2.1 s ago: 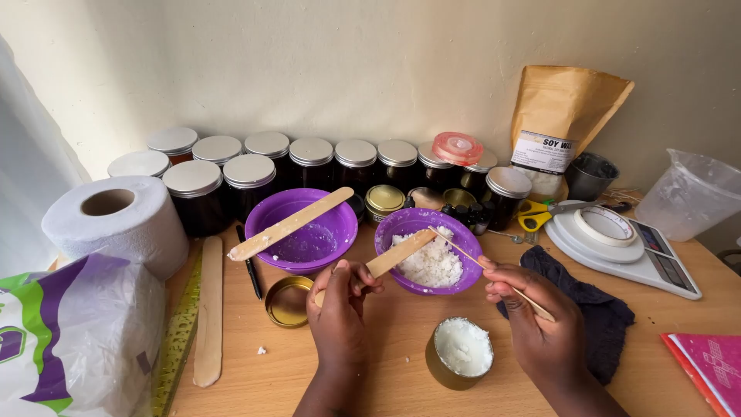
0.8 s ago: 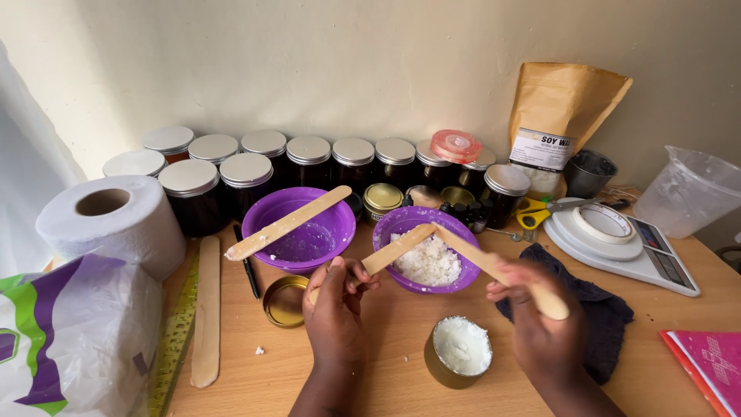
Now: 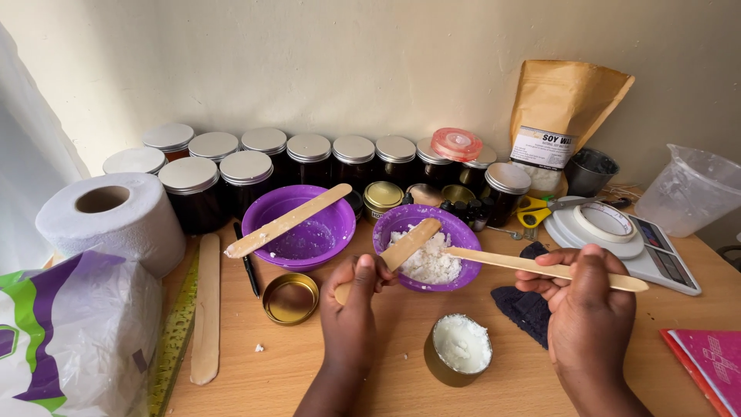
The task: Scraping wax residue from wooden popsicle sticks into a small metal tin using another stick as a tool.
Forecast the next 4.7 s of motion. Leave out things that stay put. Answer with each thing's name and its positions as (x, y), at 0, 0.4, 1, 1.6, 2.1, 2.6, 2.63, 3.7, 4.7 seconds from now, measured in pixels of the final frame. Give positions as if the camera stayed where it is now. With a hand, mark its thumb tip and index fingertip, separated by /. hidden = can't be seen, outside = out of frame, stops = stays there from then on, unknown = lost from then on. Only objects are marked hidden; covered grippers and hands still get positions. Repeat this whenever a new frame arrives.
wooden popsicle stick: (390, 259) (391, 265) (372, 247) (375, 247) (374, 243) (371, 250) (371, 250) (381, 252) (367, 241)
wooden popsicle stick: (544, 269) (494, 249) (523, 271) (522, 266) (481, 283) (528, 259) (533, 258) (461, 294) (455, 280)
left hand: (366, 257)/(388, 282) (359, 256)/(373, 290) (352, 248)/(362, 244) (336, 250)/(351, 229) (328, 254)/(346, 230) (321, 258)/(347, 245) (321, 258)/(348, 245) (333, 253)/(358, 243) (315, 256)/(330, 242)
right hand: (591, 251)/(575, 259) (505, 268)/(489, 250) (558, 268)/(527, 269) (551, 262)/(526, 257) (501, 281)/(480, 275) (560, 261)/(543, 254) (560, 262)/(543, 255) (479, 321)/(457, 303) (470, 320)/(452, 302)

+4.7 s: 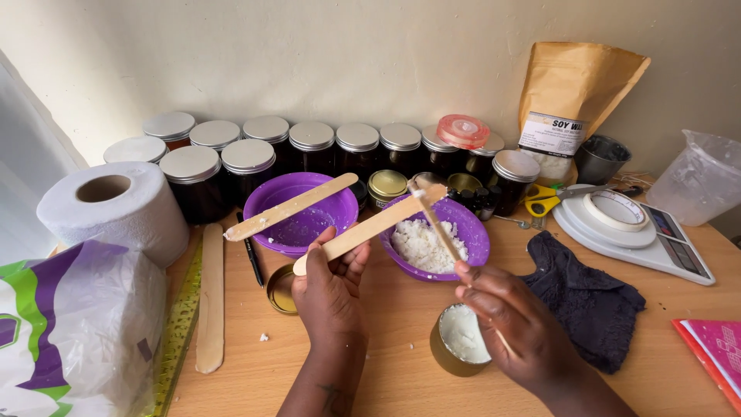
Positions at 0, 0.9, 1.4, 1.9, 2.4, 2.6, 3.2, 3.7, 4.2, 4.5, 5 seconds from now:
wooden popsicle stick: (370, 228) (406, 242) (395, 240) (398, 245) (379, 236) (400, 242) (389, 239) (373, 223) (372, 243) (367, 242) (370, 248)
wooden popsicle stick: (461, 268) (530, 238) (523, 251) (501, 247) (527, 257) (532, 245) (526, 267) (538, 242) (477, 293) stops
left hand: (318, 244)/(333, 230) (370, 242)/(386, 240) (361, 241)/(373, 234) (361, 240)/(374, 235) (343, 234)/(358, 231) (362, 238)/(376, 235) (352, 240)/(365, 233) (346, 233)/(360, 222) (346, 262)/(350, 267) (340, 266)/(347, 274) (345, 273)/(351, 283)
right hand: (476, 308)/(458, 289) (561, 241)/(559, 242) (543, 256)/(549, 264) (503, 262)/(505, 260) (534, 267)/(545, 270) (570, 241)/(547, 249) (547, 262)/(530, 269) (554, 249)/(557, 233) (481, 317)/(475, 295) (480, 310)/(470, 287) (483, 313)/(471, 289)

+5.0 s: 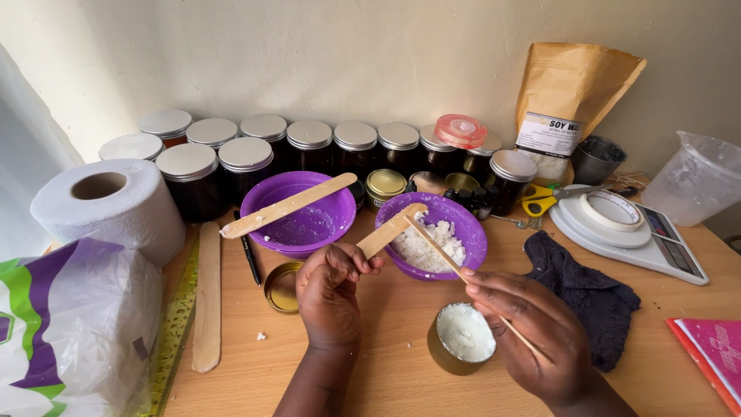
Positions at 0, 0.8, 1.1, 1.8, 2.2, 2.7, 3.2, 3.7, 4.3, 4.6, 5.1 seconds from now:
wooden popsicle stick: (368, 247) (402, 264) (384, 247) (391, 238) (384, 241) (398, 251) stops
wooden popsicle stick: (476, 286) (529, 246) (565, 253) (556, 249) (569, 250) (598, 284) (545, 310) (574, 296) (530, 336) (507, 341) (537, 326)
small gold tin of white wax: (462, 337) (462, 337) (462, 337) (462, 337) (462, 337) (462, 337) (461, 337) (454, 333) (451, 330) (451, 333) (445, 327)
left hand: (344, 271)/(350, 282) (375, 291)/(379, 298) (362, 271)/(369, 278) (349, 232)/(358, 232) (326, 250)/(332, 257) (441, 344)/(404, 305) (476, 360)/(430, 293) (480, 365)/(428, 299) (475, 360)/(432, 314) (476, 363)/(435, 313) (472, 353)/(425, 312)
right hand: (482, 311)/(470, 287) (553, 247)/(555, 244) (592, 255)/(599, 249) (582, 249)/(593, 243) (632, 233)/(637, 239) (641, 274)/(650, 258) (559, 312)/(563, 291) (601, 277)/(625, 267) (543, 329)/(560, 312) (510, 347)/(508, 319) (525, 304)/(486, 308)

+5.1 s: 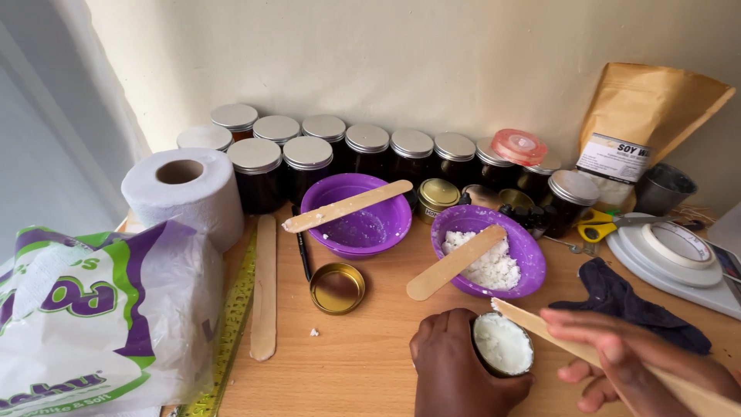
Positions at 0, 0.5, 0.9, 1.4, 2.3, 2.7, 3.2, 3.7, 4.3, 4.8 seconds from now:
wooden popsicle stick: (609, 358) (548, 364) (549, 355) (633, 353) (644, 359) (639, 382) (612, 392) (615, 393) (659, 381) (652, 381)
left hand: (527, 376)/(477, 327) (530, 379)/(476, 325) (526, 382)/(480, 330) (526, 374)/(490, 324) (528, 378)/(503, 315) (535, 397)/(478, 307) (527, 384)/(485, 323) (529, 396)/(495, 326) (527, 391)/(497, 324) (521, 385)/(491, 308)
right hand: (599, 333)/(547, 332) outside/(549, 375) (553, 362)/(550, 348) (709, 348)/(652, 352) (709, 336)/(684, 352) (705, 365)/(661, 386) (625, 368)/(600, 394) (614, 361)/(588, 372) (679, 344)/(648, 358) (678, 344)/(652, 365)

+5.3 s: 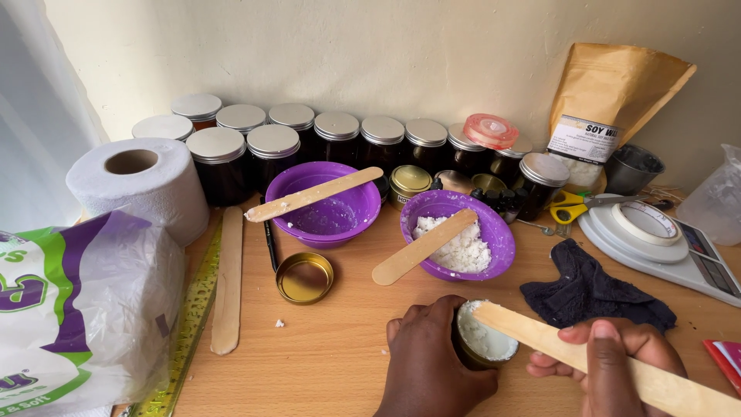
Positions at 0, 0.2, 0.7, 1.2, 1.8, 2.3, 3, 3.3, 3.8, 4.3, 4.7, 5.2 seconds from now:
wooden popsicle stick: (604, 364) (603, 357) (590, 334) (600, 331) (603, 354) (600, 357) (577, 332) (606, 332) (605, 354) (586, 334) (575, 333) (615, 352)
small gold tin of white wax: (484, 335) (483, 335) (482, 335) (485, 340) (483, 333) (486, 335) (500, 358) (493, 349) (487, 340) (492, 351) (492, 349) (490, 342)
left hand: (494, 377)/(471, 308) (491, 378)/(474, 312) (494, 380)/(472, 309) (479, 380)/(458, 291) (497, 370)/(462, 299) (503, 382)/(466, 313) (501, 402)/(498, 350) (499, 399)/(466, 290) (496, 374)/(466, 309) (490, 397)/(489, 341) (490, 397)/(471, 289) (503, 388)/(468, 314)
right hand: (603, 325)/(577, 340) (608, 324)/(588, 335) (606, 309)/(592, 335) (620, 295)/(611, 328) (618, 318)/(611, 353) (620, 320)/(603, 342) (587, 292)/(592, 326) (619, 296)/(615, 329) (617, 323)/(607, 345) (596, 307)/(599, 336) (585, 298)/(586, 331) (625, 317)/(618, 348)

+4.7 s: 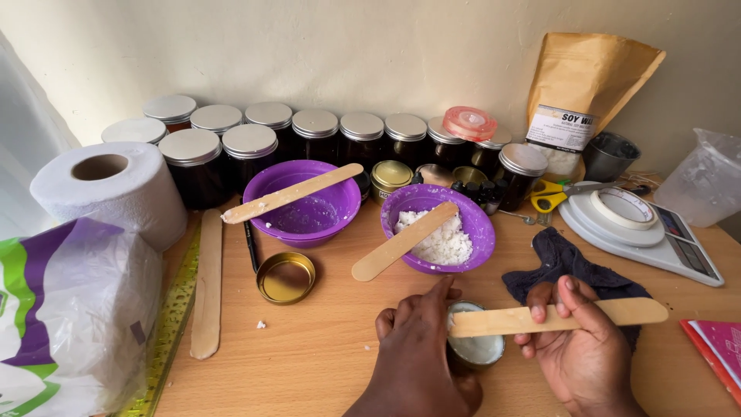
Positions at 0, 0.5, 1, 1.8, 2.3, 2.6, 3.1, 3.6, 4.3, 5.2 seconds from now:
wooden popsicle stick: (556, 319) (593, 335) (583, 339) (594, 325) (591, 308) (573, 276) (569, 302) (534, 322) (542, 280) (538, 350)
left hand: (473, 386)/(453, 280) (486, 376)/(451, 305) (475, 383)/(468, 318) (488, 389)/(452, 295) (486, 367)/(451, 293) (492, 381)/(458, 306) (484, 378)/(462, 309) (482, 379)/(458, 313) (484, 381)/(457, 306) (480, 386)/(466, 319)
right hand: (564, 283)/(566, 316) (602, 301)/(596, 331) (585, 307)/(575, 339) (596, 288)/(574, 298) (643, 284)/(574, 286) (611, 236)/(581, 232) (679, 265)/(607, 310) (568, 323)/(543, 344) (621, 238)/(570, 277) (590, 381)/(546, 370)

